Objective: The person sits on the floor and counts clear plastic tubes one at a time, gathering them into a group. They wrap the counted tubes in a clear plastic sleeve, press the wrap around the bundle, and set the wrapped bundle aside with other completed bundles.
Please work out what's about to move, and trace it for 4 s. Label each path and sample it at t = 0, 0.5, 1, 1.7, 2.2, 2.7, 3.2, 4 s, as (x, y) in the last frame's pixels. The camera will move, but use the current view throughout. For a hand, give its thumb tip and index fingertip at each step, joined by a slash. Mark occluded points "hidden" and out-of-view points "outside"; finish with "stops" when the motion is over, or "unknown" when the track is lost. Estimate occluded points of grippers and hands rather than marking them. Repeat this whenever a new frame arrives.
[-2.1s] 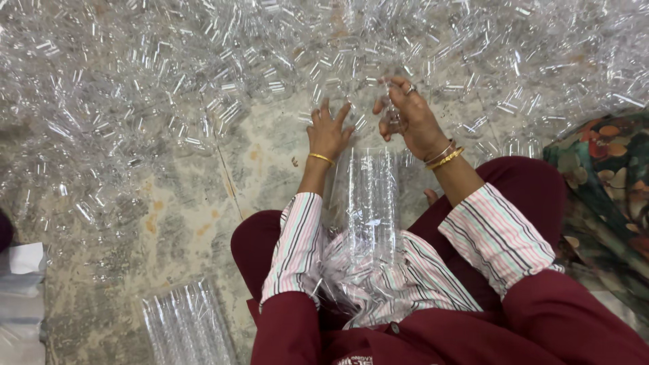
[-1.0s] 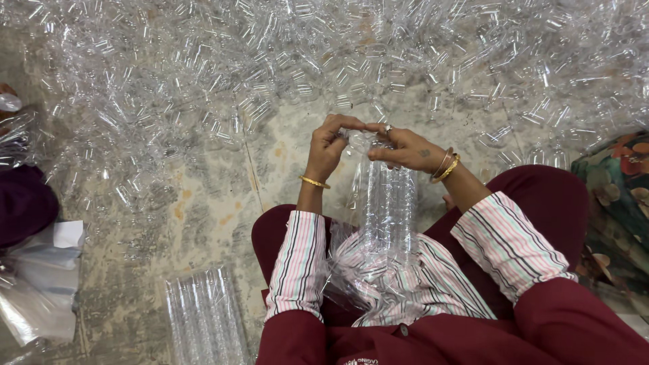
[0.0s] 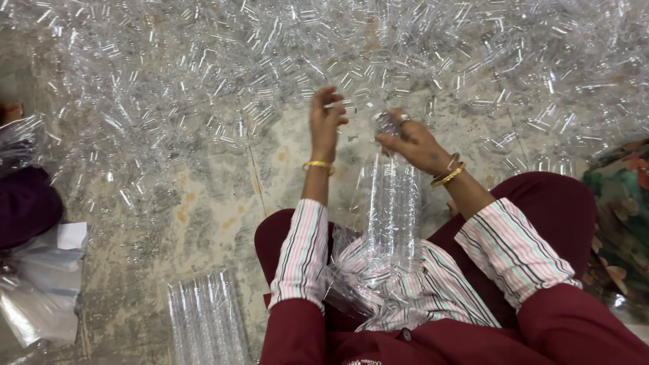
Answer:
stack of clear plastic tubes: (387, 126) (394, 118) (383, 136) (376, 141) (374, 142) (380, 134) (390, 126) (401, 117)
left hand: (343, 102)/(338, 85) (365, 123)/(370, 108) (355, 151)/(359, 107) (259, 104)/(221, 93) (314, 132)/(302, 93) (360, 130)/(321, 113) (332, 124)/(296, 104) (335, 135)/(333, 124)
right hand: (378, 140)/(374, 120) (390, 121)/(387, 113) (373, 146)/(383, 121) (374, 141)/(369, 138) (372, 144)/(370, 139) (400, 116)/(365, 125) (410, 110)/(376, 116) (426, 105)/(392, 109)

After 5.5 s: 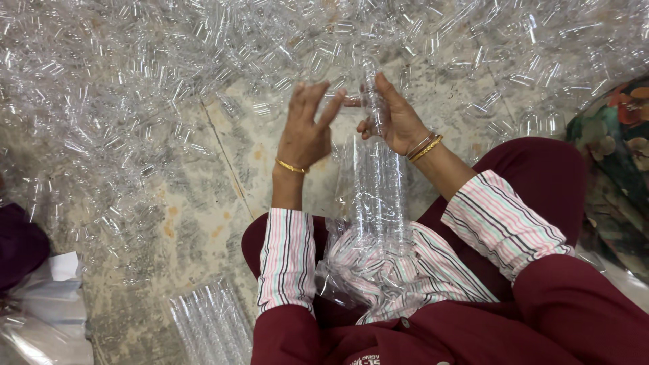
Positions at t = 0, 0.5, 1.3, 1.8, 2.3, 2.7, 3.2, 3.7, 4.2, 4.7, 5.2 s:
clear plastic sleeve with rows of tubes: (377, 208) (377, 208) (377, 208) (377, 208) (380, 176) (354, 202) (348, 208) (360, 212) stops
stack of clear plastic tubes: (372, 96) (386, 85) (303, 118) (325, 184) (305, 230) (321, 214) (324, 190) hidden hidden hidden hidden
stack of clear plastic tubes: hidden hidden hidden hidden hidden hidden hidden hidden hidden (353, 116) (359, 95)
left hand: (321, 122)/(342, 92) (342, 145)/(343, 120) (247, 117)/(253, 87) (290, 223)/(276, 197) (294, 269)/(279, 243) (322, 258)/(299, 240) (322, 216)/(315, 208) (250, 215)/(217, 196) (257, 97)/(237, 77) (289, 89)/(284, 78) (323, 94)/(311, 63)
right hand: (386, 73)/(361, 89) (416, 60)/(372, 71) (345, 124)/(337, 139) (351, 167)/(345, 153) (369, 193)/(344, 193) (330, 236)/(295, 225) (320, 267)/(283, 259) (409, 105)/(413, 75) (390, 118)/(388, 98) (339, 132)/(352, 76) (335, 111)/(350, 65)

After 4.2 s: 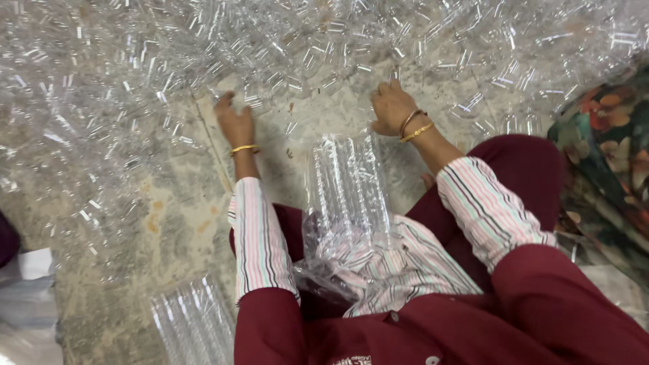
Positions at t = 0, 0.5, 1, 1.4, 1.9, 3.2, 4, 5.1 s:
stack of clear plastic tubes: hidden (343, 117) (350, 96) (366, 83) (340, 83) (352, 96) (325, 114) (337, 98)
left hand: (247, 97)/(228, 76) (281, 89)/(276, 78) (314, 95)/(304, 64) (384, 63)/(390, 28) (325, 84)/(319, 63) (291, 99)/(286, 76) (284, 96)/(305, 88) (327, 109)/(324, 86)
right hand: (379, 122)/(377, 103) (329, 133)/(343, 78) (326, 111)/(341, 67) (348, 92)/(360, 70) (339, 94)/(344, 64) (341, 111)/(343, 89) (332, 129)/(331, 120) (340, 90)/(337, 88)

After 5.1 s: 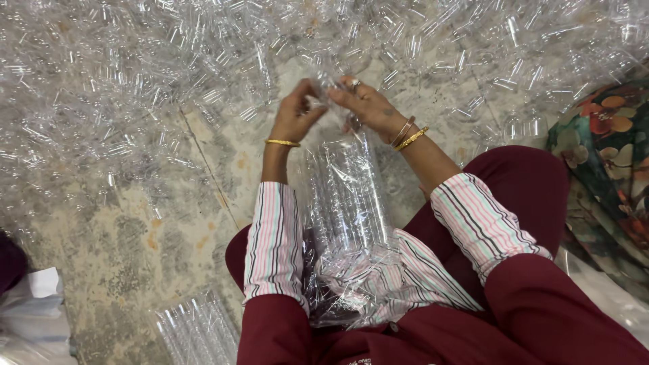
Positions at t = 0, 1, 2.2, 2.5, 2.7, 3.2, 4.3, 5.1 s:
stack of clear plastic tubes: (333, 97) (332, 112) (382, 68) (355, 75) (350, 62) (364, 66) (348, 114) (327, 217)
left hand: (322, 108)/(318, 84) (337, 137)/(333, 67) (274, 84)/(249, 53) (303, 103)/(305, 69) (268, 94)/(235, 67) (289, 110)/(287, 101) (245, 133)/(252, 104) (330, 255)/(314, 226)
right hand: (334, 91)/(331, 87) (337, 102)/(323, 119) (410, 41)/(373, 46) (352, 62)/(345, 65) (364, 53)/(337, 64) (382, 40)/(348, 53) (359, 99)/(329, 122) (363, 294)/(354, 278)

